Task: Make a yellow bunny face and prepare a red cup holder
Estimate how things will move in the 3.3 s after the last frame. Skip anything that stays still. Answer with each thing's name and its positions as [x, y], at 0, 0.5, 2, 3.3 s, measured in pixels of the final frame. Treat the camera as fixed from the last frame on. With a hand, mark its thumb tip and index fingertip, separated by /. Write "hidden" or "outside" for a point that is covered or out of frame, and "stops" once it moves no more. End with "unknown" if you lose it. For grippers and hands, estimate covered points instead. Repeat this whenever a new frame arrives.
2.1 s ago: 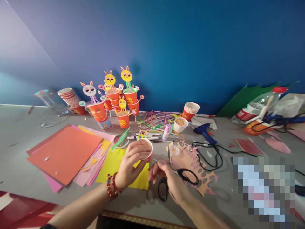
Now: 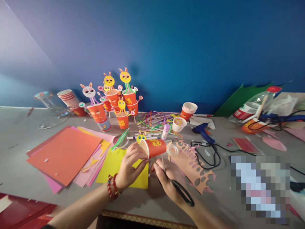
black-handled scissors: [175, 186] [172, 191] [167, 193] [176, 186]
left hand: [147, 160]/[148, 161] [146, 158]/[148, 161] [147, 160]/[146, 165] [141, 153]/[138, 143]

